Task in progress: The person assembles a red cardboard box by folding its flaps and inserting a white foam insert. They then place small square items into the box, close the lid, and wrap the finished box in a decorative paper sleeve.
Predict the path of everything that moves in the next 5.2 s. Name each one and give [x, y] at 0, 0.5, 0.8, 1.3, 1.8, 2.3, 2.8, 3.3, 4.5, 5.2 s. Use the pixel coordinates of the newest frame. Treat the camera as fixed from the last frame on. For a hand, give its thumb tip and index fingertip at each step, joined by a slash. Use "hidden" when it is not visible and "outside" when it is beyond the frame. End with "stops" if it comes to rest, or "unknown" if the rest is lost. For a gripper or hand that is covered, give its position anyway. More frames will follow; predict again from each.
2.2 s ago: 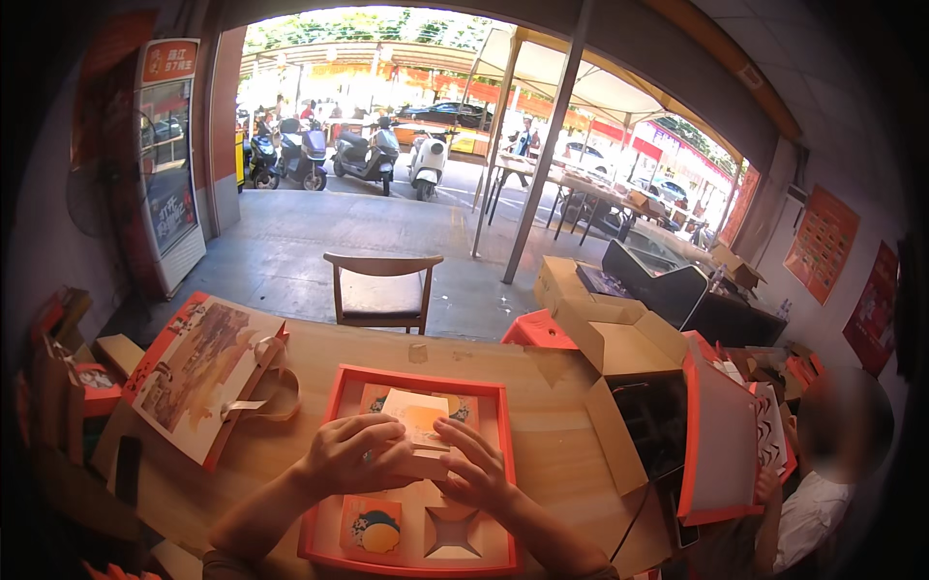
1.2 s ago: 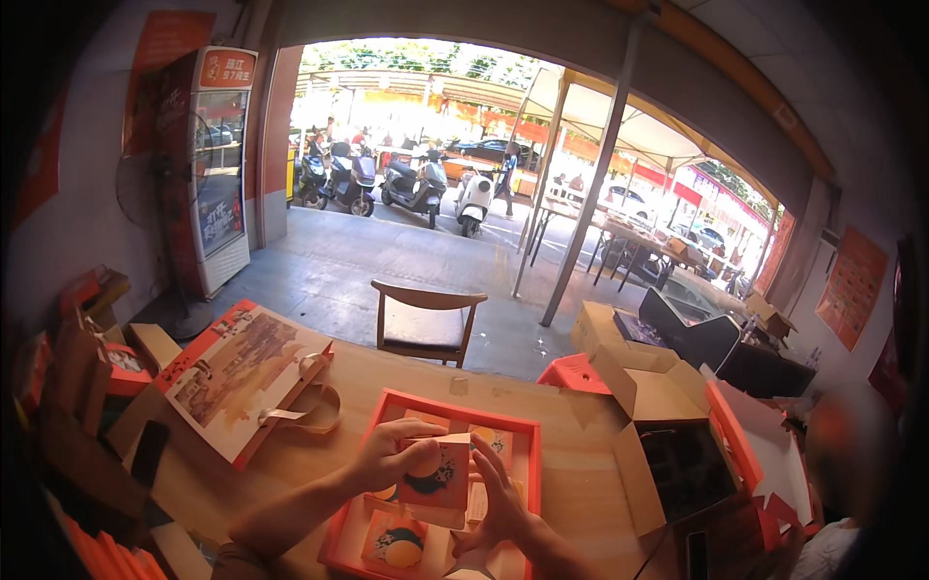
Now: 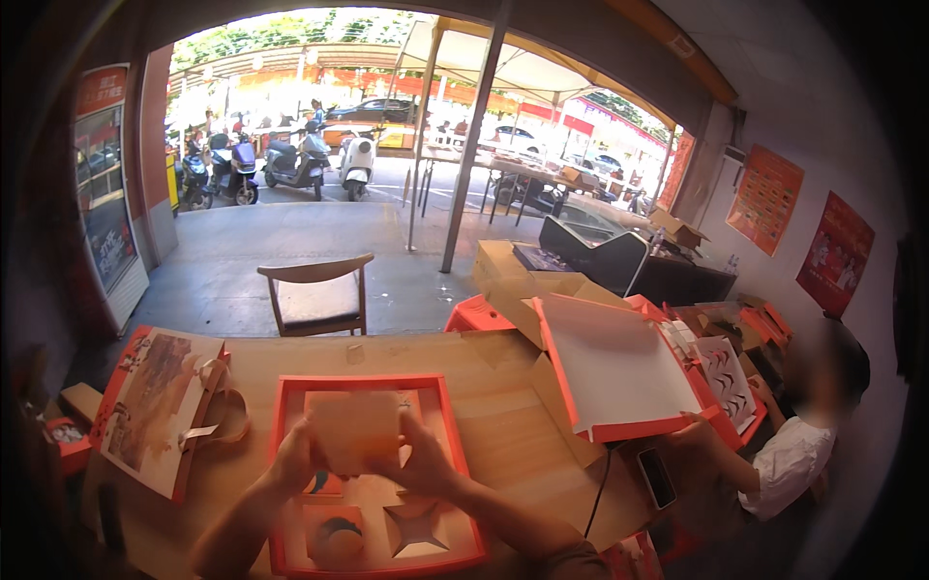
small square mooncake box with moon print: [353, 431] [370, 414] [355, 406] [364, 412] [379, 429] [364, 436] [363, 445] [354, 447] [418, 534] [435, 464]
left hand: [316, 416]/[352, 412] [375, 472]/[342, 389] [368, 466]/[317, 376] [366, 471]/[336, 385] [356, 478]/[352, 430] [348, 449]/[347, 425] [347, 450]/[349, 439] [339, 443]/[338, 414] [393, 554]/[438, 508] [406, 553]/[421, 504]
right hand: [367, 463]/[377, 415] [372, 440]/[373, 401] [373, 478]/[390, 384] [371, 477]/[387, 395] [372, 453]/[386, 419] [372, 454]/[380, 426] [376, 462]/[371, 416] [367, 467]/[362, 434] [399, 425]/[396, 406] [394, 427]/[391, 409]

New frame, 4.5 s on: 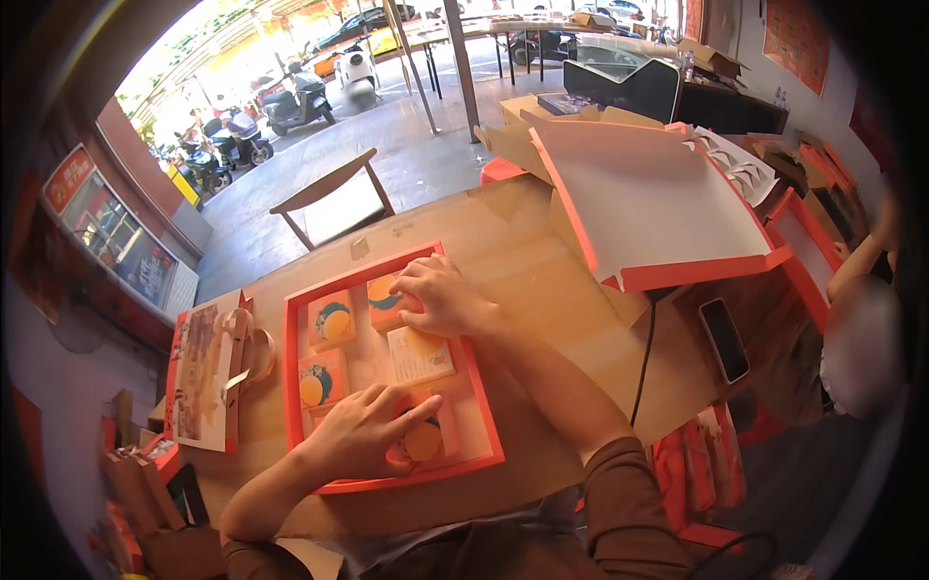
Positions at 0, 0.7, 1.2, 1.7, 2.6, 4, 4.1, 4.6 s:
small square mooncake box with moon print: [421, 436] [430, 350] stops
red cardboard lid with white interior: [653, 203] [653, 203] [653, 203] [653, 203] [653, 203] [665, 184] [679, 162] [329, 202]
red gift box tray with insert: [385, 370] [385, 370] [385, 370] [385, 370] [385, 370] [389, 311] [379, 400] [379, 400]
left hand: [409, 461]/[442, 403] [427, 458]/[439, 398] [357, 447]/[353, 386] [335, 506]/[311, 463] [296, 454]/[254, 426] [358, 431]/[344, 406] [364, 429]/[350, 407] [303, 411]/[272, 376]
right hand: [406, 314]/[399, 293] [403, 317]/[397, 298] [404, 319]/[402, 299] [415, 315]/[407, 297] [416, 337]/[405, 292] [610, 214]/[611, 205] [633, 194]/[638, 183] [430, 317]/[407, 310]

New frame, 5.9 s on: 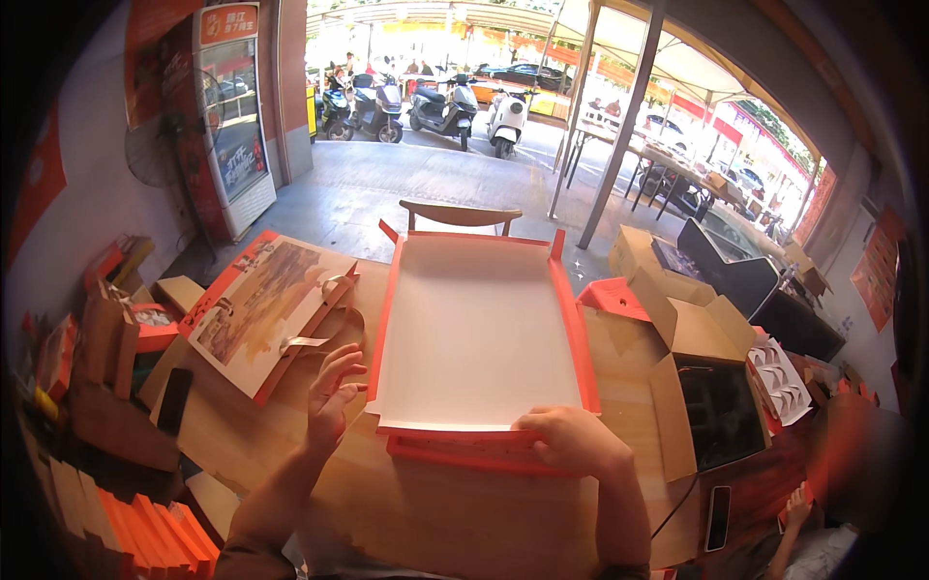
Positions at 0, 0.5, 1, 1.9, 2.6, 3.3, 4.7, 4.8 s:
red cardboard lid with white interior: [479, 333] [503, 354] [516, 350] [547, 343] [528, 334] [540, 356] [546, 345] [550, 345]
left hand: [353, 390]/[362, 356] [357, 384]/[336, 338] [354, 388]/[332, 338] [437, 393]/[446, 374] [453, 395]/[438, 394] [429, 398]/[414, 393] [407, 397]/[424, 394] [410, 394]/[425, 392]
right hand: [539, 448]/[521, 431] [631, 402]/[614, 409] [645, 363]/[653, 332] [655, 372]/[663, 334] [543, 429]/[550, 439] [532, 431]/[554, 446] [517, 449]/[542, 445] [514, 452]/[536, 448]

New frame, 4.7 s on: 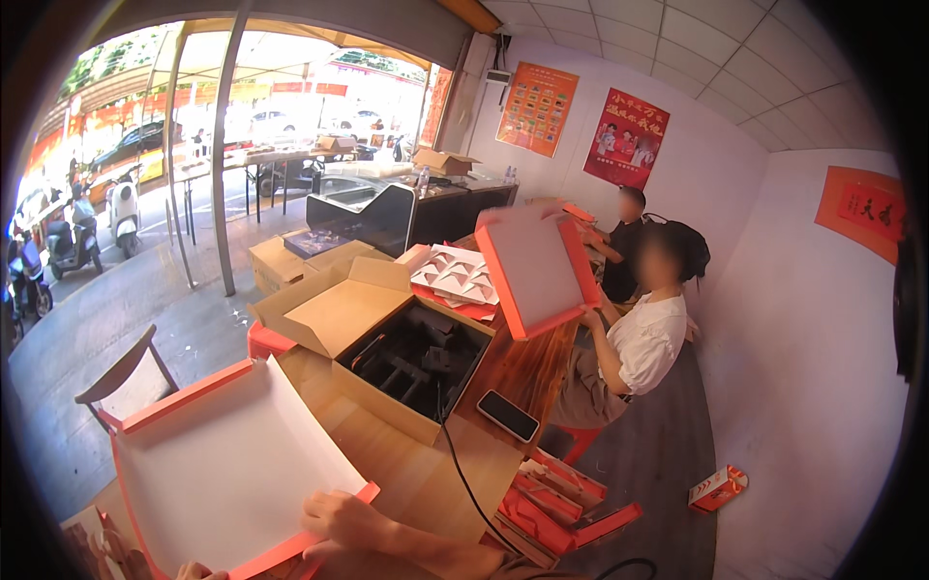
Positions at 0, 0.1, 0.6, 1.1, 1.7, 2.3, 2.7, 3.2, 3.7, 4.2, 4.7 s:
left hand: outside/[223, 574] outside/[222, 572] outside/[221, 576] outside/[225, 579] outside outside outside outside/[197, 568] outside/[191, 561] outside/[189, 548] [222, 578]/[189, 546]
right hand: [309, 545]/[318, 525] [310, 548]/[317, 531] [318, 533]/[317, 524] [371, 454]/[365, 456] [331, 491]/[331, 475] [314, 527]/[310, 517] [325, 515]/[330, 501] [316, 538]/[309, 534] [318, 533]/[319, 533] [318, 535]/[316, 534] [317, 538]/[310, 537]

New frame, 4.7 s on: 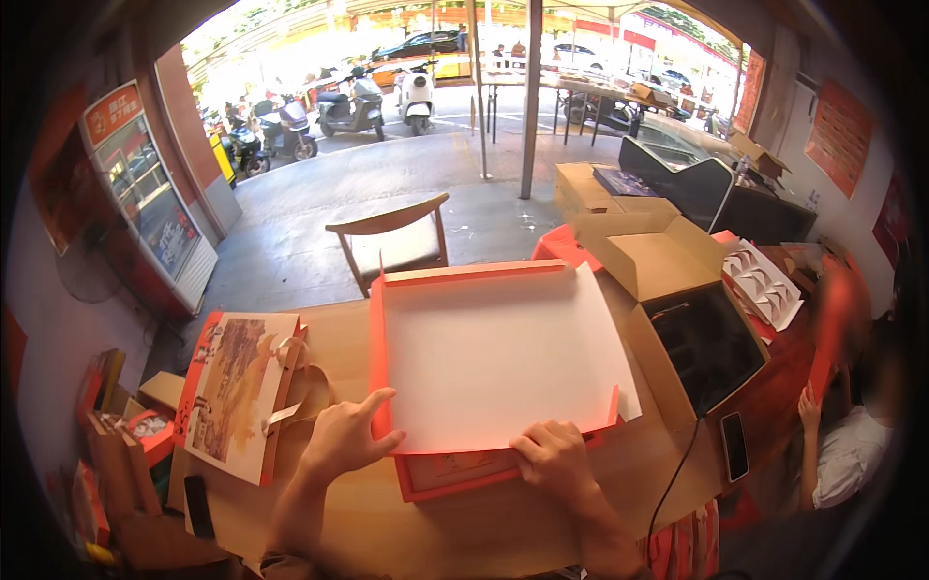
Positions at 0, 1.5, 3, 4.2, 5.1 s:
red cardboard lid with white interior: [496, 358] [497, 372] [478, 409] [484, 440] [487, 448]
left hand: [396, 436]/[386, 394] [428, 472]/[421, 474] outside [389, 344]/[391, 342] [395, 344]/[386, 338]
right hand: [521, 452]/[517, 448] [638, 402]/[650, 383] [596, 378]/[620, 326] [576, 343]/[573, 330] [576, 346]/[575, 337]

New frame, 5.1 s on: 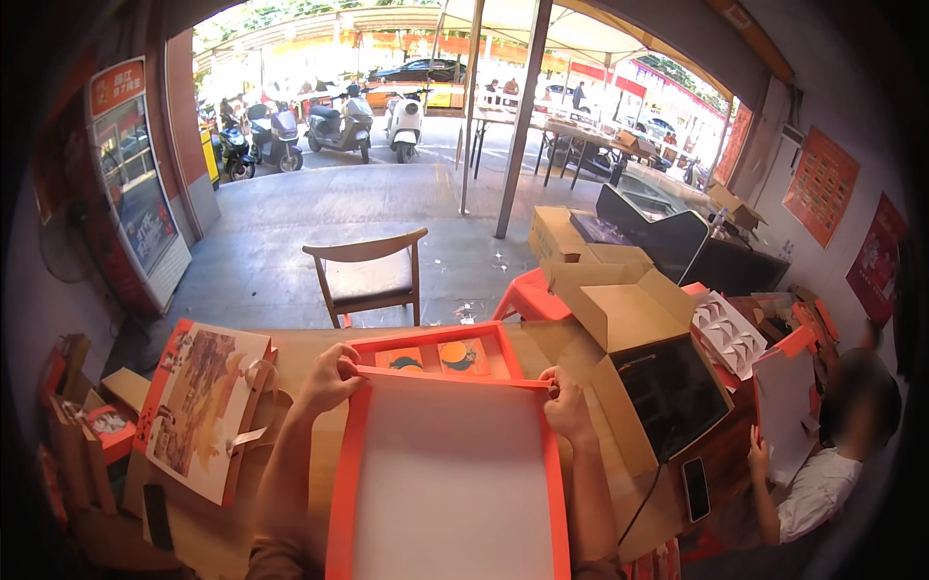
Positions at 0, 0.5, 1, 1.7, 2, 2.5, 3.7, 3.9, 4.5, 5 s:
red cardboard lid with white interior: [450, 486] [456, 464] [450, 454] [450, 462] [445, 463] [450, 472] [443, 484] stops
left hand: [364, 377]/[355, 370] [353, 398]/[338, 376] [349, 389]/[348, 381] [354, 382]/[352, 364] [355, 383]/[355, 359] [358, 382]/[360, 368] [366, 389]/[361, 369] [367, 391]/[361, 368] [358, 400]/[342, 385] [352, 392]/[348, 387]
right hand: [542, 392]/[542, 384] [539, 394]/[534, 379] [537, 395]/[533, 385] [544, 402]/[528, 383] [541, 402]/[522, 384] [542, 402]/[526, 387] stops

